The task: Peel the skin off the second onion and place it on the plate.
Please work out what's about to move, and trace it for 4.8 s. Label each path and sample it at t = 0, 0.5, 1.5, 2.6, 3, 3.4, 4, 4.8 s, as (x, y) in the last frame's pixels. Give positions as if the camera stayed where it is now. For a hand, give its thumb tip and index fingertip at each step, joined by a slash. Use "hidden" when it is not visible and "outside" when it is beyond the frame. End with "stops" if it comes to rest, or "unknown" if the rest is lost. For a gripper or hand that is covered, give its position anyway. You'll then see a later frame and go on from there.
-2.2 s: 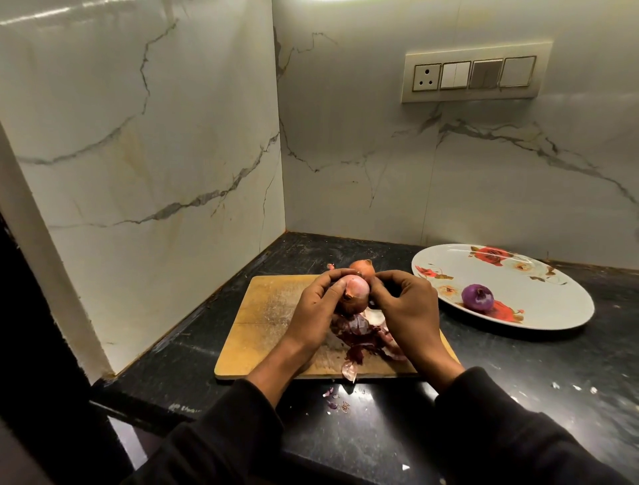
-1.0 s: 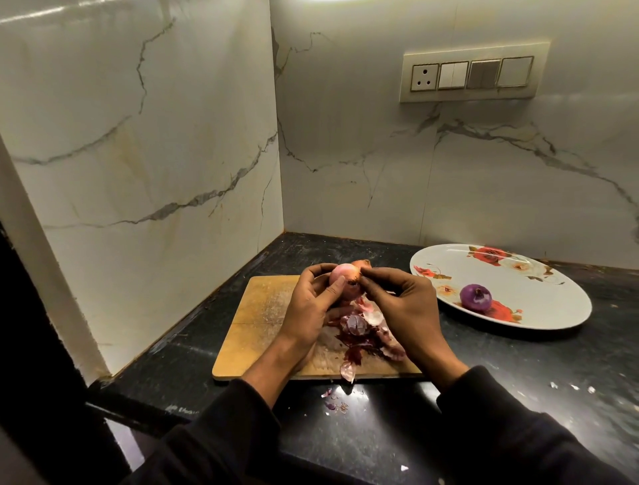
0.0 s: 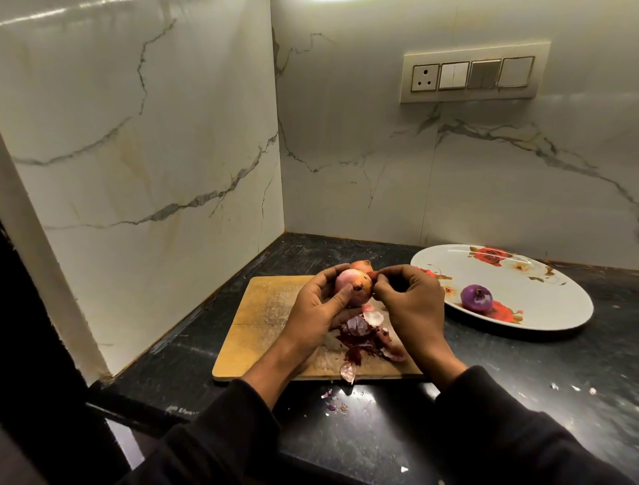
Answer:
left hand: (351, 288)/(350, 267) (344, 278)/(351, 266) (344, 280)/(338, 263) (368, 306)/(352, 267) (361, 304)/(352, 266) (357, 301)/(354, 265) (343, 285)/(340, 264) (342, 274)/(341, 258)
right hand: (377, 278)/(376, 273) (366, 284)/(365, 269) (361, 277)/(361, 262) (376, 274)/(373, 268) (371, 276)/(365, 267) (376, 272)/(369, 267) (369, 282)/(359, 265) (366, 287)/(361, 278)

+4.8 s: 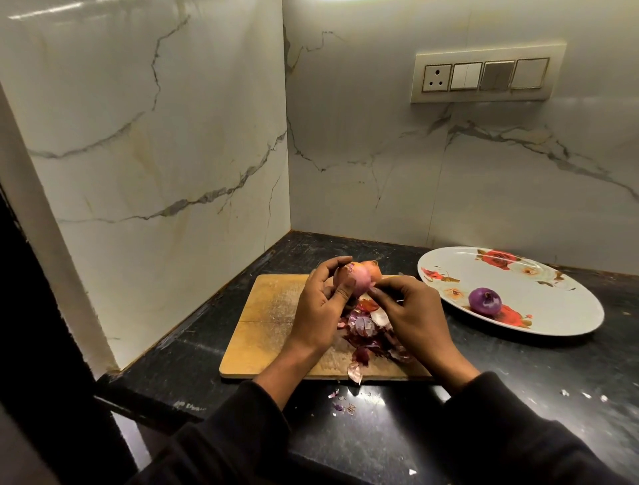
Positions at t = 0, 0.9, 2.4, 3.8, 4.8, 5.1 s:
left hand: (351, 274)/(350, 258) (352, 277)/(354, 266) (350, 274)/(345, 259) (353, 274)/(352, 261) (346, 266)/(352, 267) (340, 267)/(358, 277)
right hand: (374, 288)/(370, 279) (370, 290)/(372, 280) (359, 290)/(367, 277) (369, 290)/(365, 277) (367, 291)/(366, 282) (372, 289)/(371, 283)

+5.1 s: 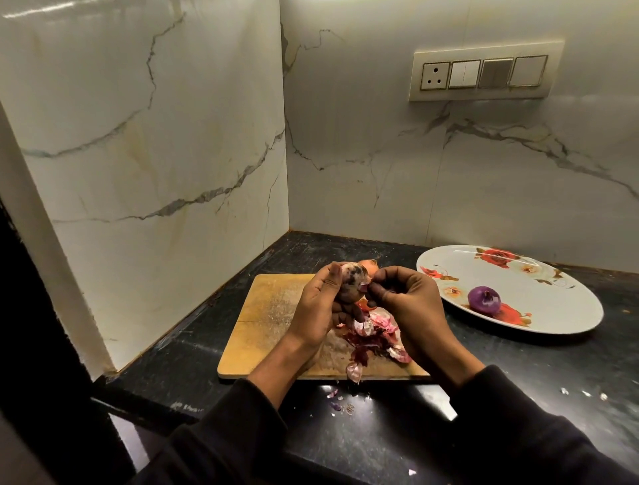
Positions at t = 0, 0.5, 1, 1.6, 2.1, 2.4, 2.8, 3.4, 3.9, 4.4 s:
partly peeled red onion: (351, 281) (341, 274) (343, 276) (351, 284) (349, 283) (338, 275) (346, 281) (348, 284) (339, 272) (340, 269)
left hand: (338, 266)/(356, 276) (317, 260)/(346, 272) (336, 266)/(343, 269) (349, 273)/(353, 275) (330, 264)/(358, 282) (316, 258)/(347, 274) (331, 260)/(347, 278) (341, 262)/(346, 283) (322, 255)/(340, 265) (342, 271)/(336, 256)
right hand: (370, 288)/(370, 282) (376, 284)/(375, 276) (349, 292)/(360, 271) (369, 291)/(363, 282) (371, 284)/(365, 279) (374, 284)/(373, 281) (354, 287)/(370, 257) (354, 290)/(361, 298) (363, 272)/(364, 288) (357, 301)/(367, 311)

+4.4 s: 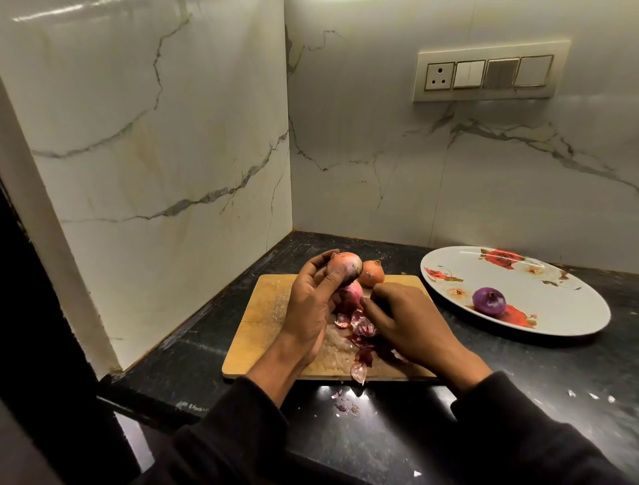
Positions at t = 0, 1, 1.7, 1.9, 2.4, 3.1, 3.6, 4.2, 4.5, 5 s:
partly peeled red onion: (344, 269) (362, 285) (365, 297) (365, 297) (359, 292) (360, 293) (360, 294) (364, 293) (361, 293) (358, 292)
left hand: (346, 272)/(340, 256) (363, 292)/(359, 265) (370, 299)/(365, 279) (374, 296)/(368, 274) (356, 286)/(360, 276) (358, 285)/(364, 270) (355, 280)/(363, 271) (354, 280)/(365, 274) (348, 277)/(363, 272) (340, 276)/(358, 272)
right hand: (361, 301)/(371, 311) (374, 281)/(373, 267) (378, 287)/(379, 283) (381, 286)/(376, 288) (371, 279)/(371, 277) (375, 276)/(379, 283) (371, 286)/(371, 284) (381, 277)/(383, 275) (389, 278)/(389, 266) (378, 285)/(372, 273)

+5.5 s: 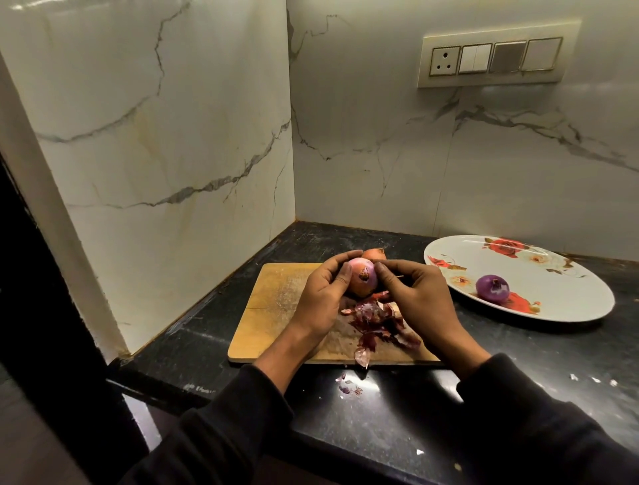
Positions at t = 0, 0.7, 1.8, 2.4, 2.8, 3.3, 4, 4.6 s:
left hand: (349, 265)/(358, 256) (349, 265)/(359, 253) (356, 264)/(365, 252) (361, 269)/(366, 253) (359, 271)/(368, 256) (364, 274)/(370, 256) (350, 263)/(351, 251) (356, 266)/(368, 258)
right hand: (375, 268)/(370, 257) (378, 268)/(372, 255) (385, 263)/(382, 257) (397, 259)/(393, 258) (396, 253)/(380, 262) (383, 261)/(376, 267) (393, 258)/(379, 267) (374, 266)/(371, 258)

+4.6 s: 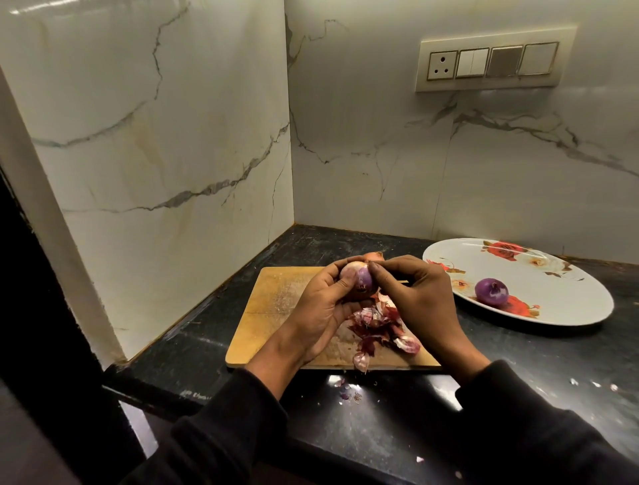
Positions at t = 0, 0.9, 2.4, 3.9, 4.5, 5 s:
right hand: (372, 270)/(369, 262) (382, 260)/(375, 259) (379, 267)/(378, 259) (391, 259)/(388, 259) (388, 260)/(382, 260) (401, 257)/(389, 261)

